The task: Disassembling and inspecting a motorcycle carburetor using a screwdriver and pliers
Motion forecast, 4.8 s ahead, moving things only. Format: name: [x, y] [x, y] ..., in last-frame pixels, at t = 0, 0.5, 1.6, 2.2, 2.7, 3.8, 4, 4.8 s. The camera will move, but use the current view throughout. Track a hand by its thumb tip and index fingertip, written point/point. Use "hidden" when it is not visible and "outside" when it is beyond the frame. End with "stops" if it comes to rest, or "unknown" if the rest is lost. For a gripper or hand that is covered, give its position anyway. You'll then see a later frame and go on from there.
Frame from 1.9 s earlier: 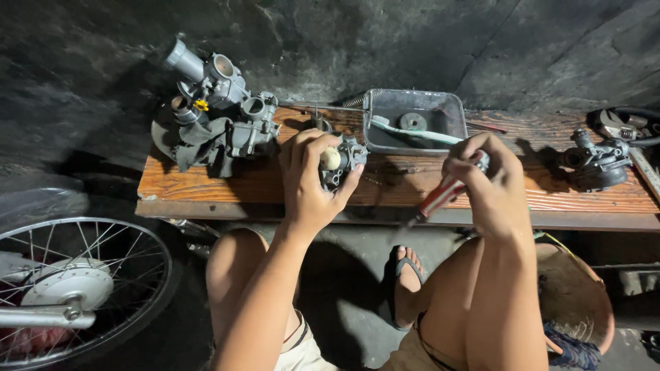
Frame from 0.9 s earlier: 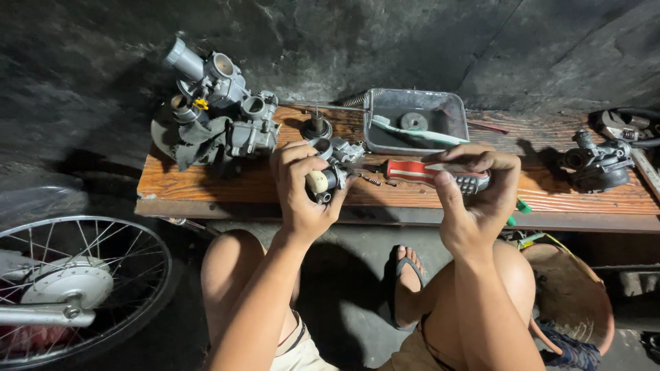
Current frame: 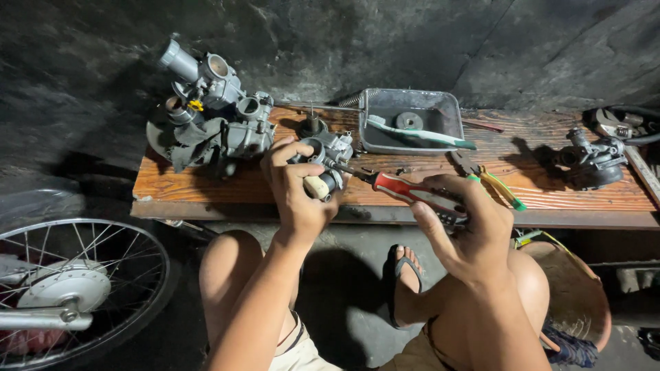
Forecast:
red and white screwdriver: [406, 192] [412, 198] [419, 186] [419, 184] stops
black valve with cream cap: [320, 185] [333, 186] stops
left hand: [341, 175]/[318, 173] [355, 170]/[335, 171] stops
right hand: [412, 205]/[428, 179] [415, 215]/[420, 194] [434, 197]/[455, 174] [449, 193]/[461, 171] [431, 199]/[466, 167] [421, 194]/[465, 170] [445, 188]/[466, 167] [436, 194]/[466, 168]

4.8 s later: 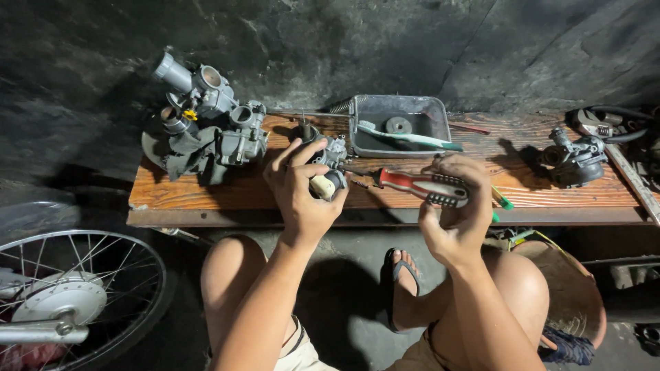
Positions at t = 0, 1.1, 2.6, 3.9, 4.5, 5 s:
right hand: [423, 194]/[450, 169] [437, 185]/[447, 156] [432, 182]/[456, 149] [437, 180]/[454, 153] [441, 178]/[446, 158] [431, 184]/[451, 159]

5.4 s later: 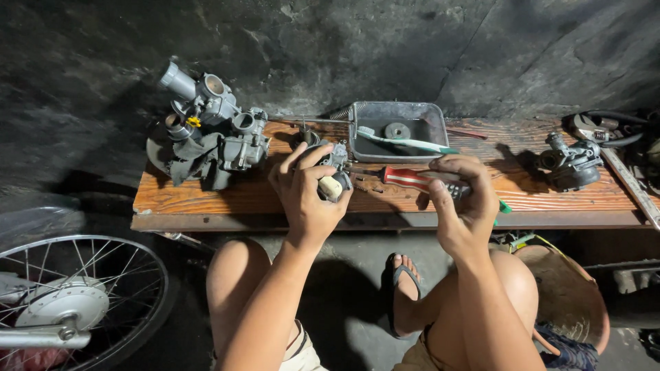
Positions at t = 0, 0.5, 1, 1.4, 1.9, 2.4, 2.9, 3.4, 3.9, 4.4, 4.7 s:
red and white screwdriver: [410, 179] [429, 173] [424, 170] [408, 172] [413, 164] stops
silver carburetor body: [334, 160] [332, 160] [332, 159] [332, 158] [331, 159] [325, 158] [316, 157] [321, 160] [322, 160] [312, 153] [312, 153]
black valve with cream cap: [331, 187] [325, 186] [322, 184] [322, 182] [325, 183] [321, 183] [325, 178] [343, 175] [336, 176] [368, 160] [367, 173]
small metal valve housing: hidden hidden hidden hidden hidden hidden [339, 172] [358, 175] [350, 175] [381, 171] [384, 172]
left hand: [349, 174]/[332, 174] [350, 171]/[326, 172] [349, 169]/[324, 170] [349, 169]/[324, 169] [351, 171]/[326, 170] [352, 181]/[325, 171] [341, 185]/[320, 157] [349, 180]/[326, 149] [351, 185]/[331, 150] [373, 189]/[352, 144] [379, 185]/[374, 158]
right hand: [437, 179]/[442, 168] [461, 169]/[465, 167] [446, 170]/[451, 165] [412, 186]/[419, 173] [386, 185]/[386, 177] [334, 189]/[339, 170] [336, 185]/[336, 164] [355, 181]/[353, 164] [345, 186]/[347, 169] [381, 170]/[381, 152] [381, 177]/[381, 161]

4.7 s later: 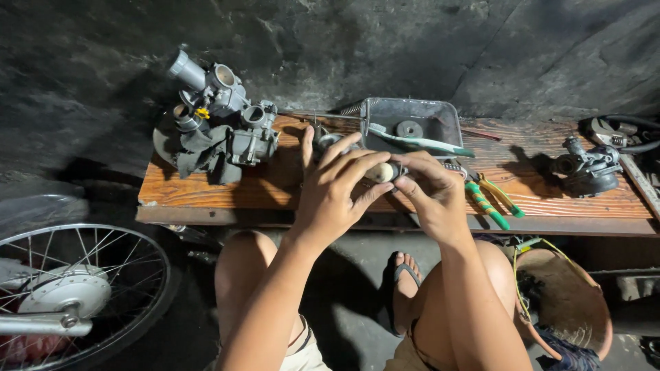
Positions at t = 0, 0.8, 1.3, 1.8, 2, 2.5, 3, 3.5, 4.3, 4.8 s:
black valve with cream cap: [382, 172] [375, 176] [377, 175] [379, 177] [383, 179] [381, 182] [382, 182] [363, 171] [378, 139] [385, 124]
small metal valve housing: [399, 172] [395, 175] [397, 174] [404, 180] [409, 185] [410, 189] [404, 182] [441, 162] [419, 132] [405, 129]
left hand: [393, 185]/[390, 157] [392, 189]/[379, 166] [392, 185]/[378, 162] [391, 188]/[380, 166] [394, 189]/[387, 173] [392, 188]/[388, 189] [399, 197]/[384, 170] [362, 177]/[370, 172] [393, 110]/[402, 101] [353, 116]/[347, 101]
right hand: [395, 177]/[396, 160] [394, 179]/[391, 164] [394, 177]/[388, 159] [397, 185]/[396, 165] [400, 193]/[401, 172] [408, 196]/[405, 174] [412, 177]/[395, 168] [457, 163]/[436, 146] [414, 135]/[422, 123] [415, 133]/[414, 122]

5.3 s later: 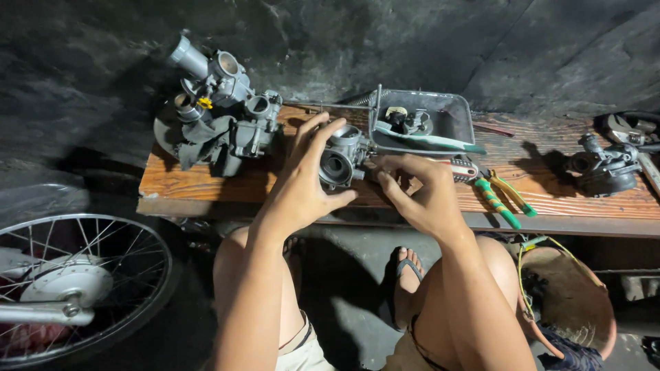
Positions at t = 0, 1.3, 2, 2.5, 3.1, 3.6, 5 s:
silver carburetor body: [341, 157] [340, 160] [353, 160] [356, 152] [354, 154] [356, 147] [373, 154]
left hand: [353, 197]/[344, 121] [344, 186]/[325, 120] [344, 172]/[344, 118] [337, 172]/[333, 122] [316, 161]/[314, 108] [310, 156]/[318, 113] [364, 180]/[334, 121]
right hand: [379, 175]/[376, 164] [371, 175]/[381, 138] [392, 160]/[383, 169] [393, 157]/[383, 168] [387, 168]/[398, 146] [387, 174]/[404, 158] [373, 184]/[401, 146]

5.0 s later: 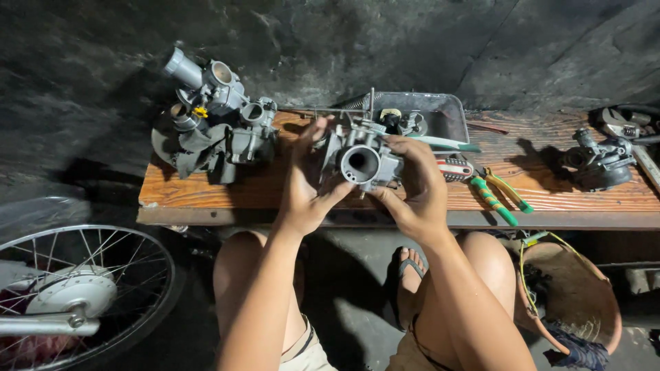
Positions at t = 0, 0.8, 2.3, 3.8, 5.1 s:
red and white screwdriver: [450, 168] [450, 168] [428, 167] [434, 179] [397, 189]
silver carburetor body: [361, 159] [356, 163] [341, 147] [323, 147] [312, 143]
left hand: [358, 183]/[326, 126] [377, 214]/[330, 121] [330, 150]/[319, 131] [308, 146]/[306, 136] [321, 150]/[300, 141]
right hand: [367, 187]/[393, 148] [361, 184]/[398, 164] [433, 182]/[435, 160] [447, 179]/[464, 177] [405, 192]/[422, 186]

